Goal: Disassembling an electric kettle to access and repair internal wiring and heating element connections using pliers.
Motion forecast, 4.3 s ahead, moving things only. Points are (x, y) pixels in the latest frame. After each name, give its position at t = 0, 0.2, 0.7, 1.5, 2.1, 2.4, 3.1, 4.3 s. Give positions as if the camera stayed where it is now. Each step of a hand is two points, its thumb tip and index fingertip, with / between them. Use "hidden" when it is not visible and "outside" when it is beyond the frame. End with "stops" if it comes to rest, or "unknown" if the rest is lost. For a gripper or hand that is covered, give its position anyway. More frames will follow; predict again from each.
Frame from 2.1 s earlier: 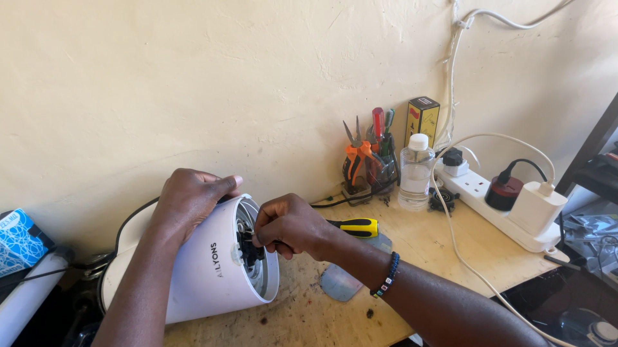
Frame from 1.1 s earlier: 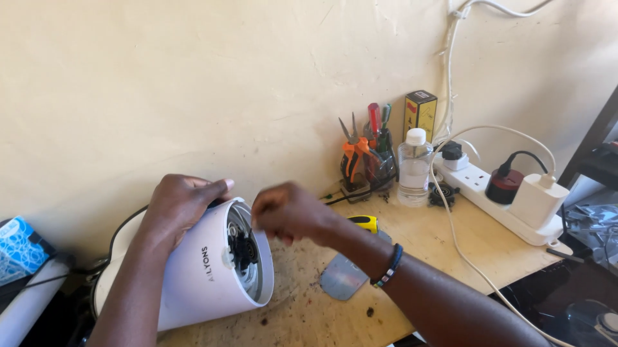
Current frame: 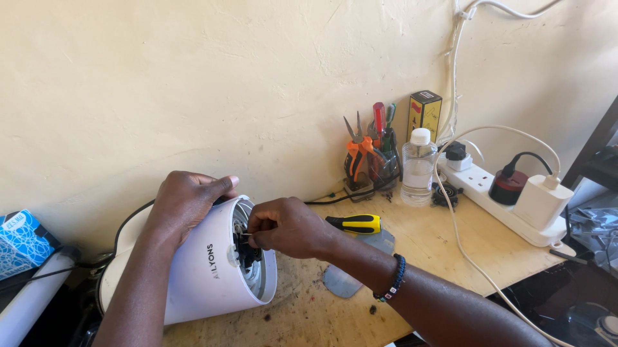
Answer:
white electric kettle: (197, 265) (196, 265) (197, 265) (195, 264) (195, 265) (195, 266) (189, 269) (185, 273)
thin dark tweezers: hidden (259, 232) (264, 230) (271, 228) (276, 236) (291, 214) (323, 166) hidden
left hand: (235, 181)/(235, 192) (233, 181)/(234, 191) (232, 181)/(233, 194) (233, 180)/(234, 193) (230, 181)/(233, 192) (232, 181)/(234, 192) (228, 182)/(231, 198) (223, 186)/(229, 196)
right hand: (253, 240)/(248, 238) (252, 243)/(250, 239) (255, 236)/(252, 229) (252, 226)/(250, 231) (260, 233)/(263, 240) (256, 235)/(275, 243) (313, 161)/(318, 136) (378, 141)/(379, 148)

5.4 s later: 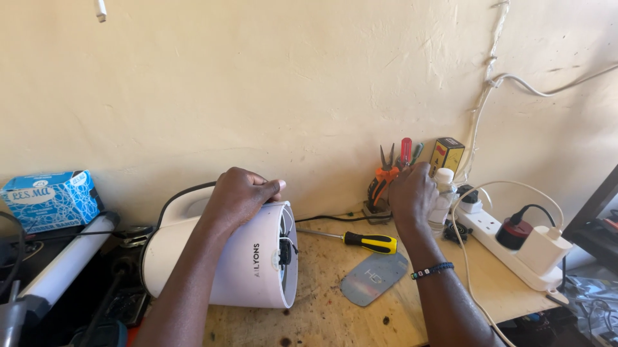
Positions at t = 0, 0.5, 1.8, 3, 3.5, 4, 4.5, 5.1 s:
white electric kettle: (230, 253) (230, 253) (252, 219) (248, 230) (254, 227) (267, 264) (254, 260) (246, 277)
orange needle-nose pliers: (385, 176) (385, 176) (385, 176) (385, 176) (387, 166) (385, 163) (342, 186) (312, 202)
left hand: (279, 186)/(279, 198) (275, 180)/(276, 192) (195, 139)/(209, 159) (213, 155)/(221, 172) (225, 189)/(212, 205) (260, 250)/(265, 215) (263, 283)/(253, 225) (305, 229)/(295, 224)
right hand: (407, 168)/(410, 174) (311, 185)/(311, 194) (253, 254)/(262, 194) (341, 188)/(339, 182) (376, 163)/(392, 164) (376, 153)/(378, 157) (346, 155)/(341, 169) (305, 206)/(301, 192)

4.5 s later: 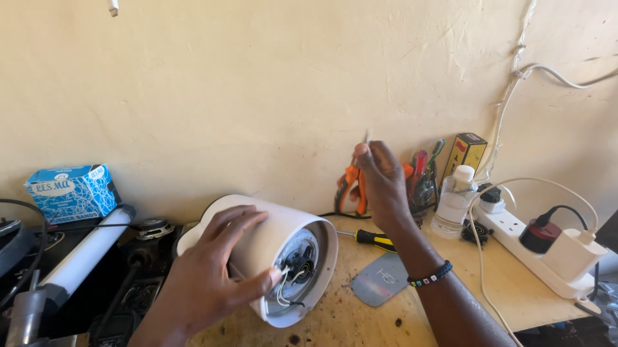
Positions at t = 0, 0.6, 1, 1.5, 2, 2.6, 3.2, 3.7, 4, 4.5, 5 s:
white electric kettle: (266, 253) (257, 269) (252, 264) (256, 275) (257, 269) (259, 261) (253, 262) (256, 262) (256, 262) (252, 280) (244, 264)
orange needle-nose pliers: (356, 179) (325, 195) (361, 191) (343, 251) (341, 245) (344, 247) (340, 253) (338, 261) (312, 253) (351, 241) (348, 190)
left hand: (274, 275)/(265, 217) (318, 222)/(307, 217) (310, 197)/(301, 213) (281, 200)/(283, 214) (282, 195)/(287, 211) (293, 192)/(288, 206) (288, 185)/(287, 201) (279, 187)/(286, 206) (279, 185)/(288, 205) (311, 236)/(304, 224) (294, 216)/(301, 207)
right hand: (361, 147)/(356, 161) (318, 199)/(314, 185) (368, 215)/(353, 191) (349, 266)/(331, 256) (343, 250)/(345, 247) (350, 250)/(343, 249) (340, 263)/(332, 258) (332, 282)/(339, 278) (352, 276)/(338, 262) (358, 240)/(337, 223) (352, 177)/(347, 163)

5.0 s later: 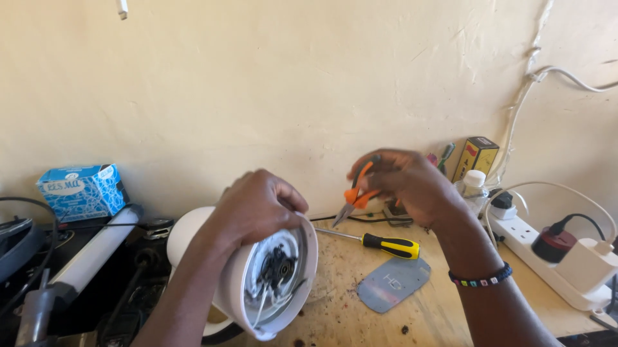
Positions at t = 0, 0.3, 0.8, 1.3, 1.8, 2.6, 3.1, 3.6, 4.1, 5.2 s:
white electric kettle: (251, 270) (275, 216) (262, 214) (277, 244) (270, 242) (260, 219) (264, 224) stops
orange needle-nose pliers: (356, 197) (400, 250) (400, 250) (382, 254) (340, 252) (332, 152) (334, 156) (286, 193) (282, 201) (338, 160)
left hand: (302, 223)/(308, 213) (256, 162)/(268, 138) (226, 209)/(228, 171) (276, 245)/(277, 242) (251, 212)/(278, 207) (250, 177)/(270, 167) (253, 182)/(272, 171) (252, 182)/(271, 173) (252, 182)/(271, 174) (260, 175)/(282, 170)
right hand: (361, 184)/(356, 169) (355, 156)/(353, 153) (385, 235)/(383, 231) (356, 231)/(355, 228) (351, 268)/(354, 247) (340, 142)/(347, 125) (359, 125)/(368, 110) (304, 161)/(306, 132) (300, 168)/(298, 145) (368, 124)/(357, 105)

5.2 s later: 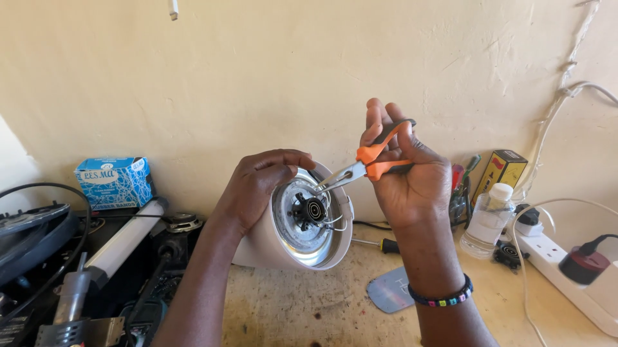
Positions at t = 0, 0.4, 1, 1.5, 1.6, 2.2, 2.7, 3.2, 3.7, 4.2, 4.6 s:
orange needle-nose pliers: (371, 161) (357, 174) (331, 184) (327, 188) (325, 189) (325, 190) (324, 193) (325, 201) (326, 201) (323, 187) (338, 183)
left hand: (292, 173)/(313, 168) (291, 171)/(312, 158) stops
right hand: (402, 128)/(389, 109) (386, 131)/(380, 116) (351, 150)/(348, 122) (341, 156)/(343, 126) (338, 158)/(341, 126) (334, 165)/(339, 130) (332, 169)/(338, 150) (355, 149)/(333, 166) (349, 146)/(330, 174) (327, 165)/(328, 150) (361, 149)/(364, 119)

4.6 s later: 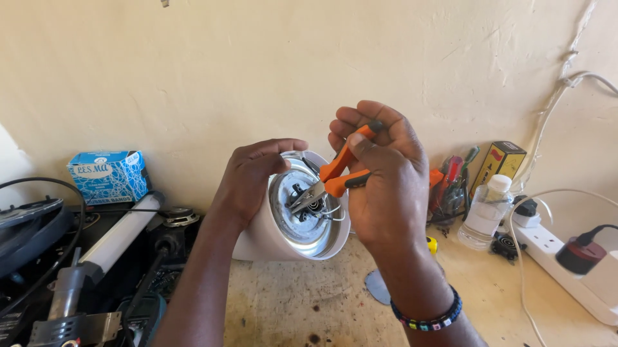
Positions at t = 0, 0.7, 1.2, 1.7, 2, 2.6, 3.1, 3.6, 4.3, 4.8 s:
orange needle-nose pliers: (333, 177) (325, 178) (320, 181) (320, 181) (319, 185) (321, 172) (335, 175) (325, 181) (325, 183) (313, 182)
left hand: (283, 165)/(307, 149) (282, 166)/(307, 147) (284, 165)/(307, 147) (281, 167)/(310, 154) (283, 168)/(308, 148) (294, 173)/(316, 154) (287, 171)/(311, 151) (285, 171)/(311, 151) (284, 172)/(310, 151) (293, 166)/(290, 173)
right hand: (356, 142)/(360, 110) (343, 144)/(348, 110) (329, 149)/(329, 103) (330, 157)/(324, 115) (331, 178)/(334, 151) (322, 153)/(331, 127) (354, 150)/(353, 113) (343, 155)/(338, 119) (345, 164)/(346, 129) (313, 159)/(310, 149)

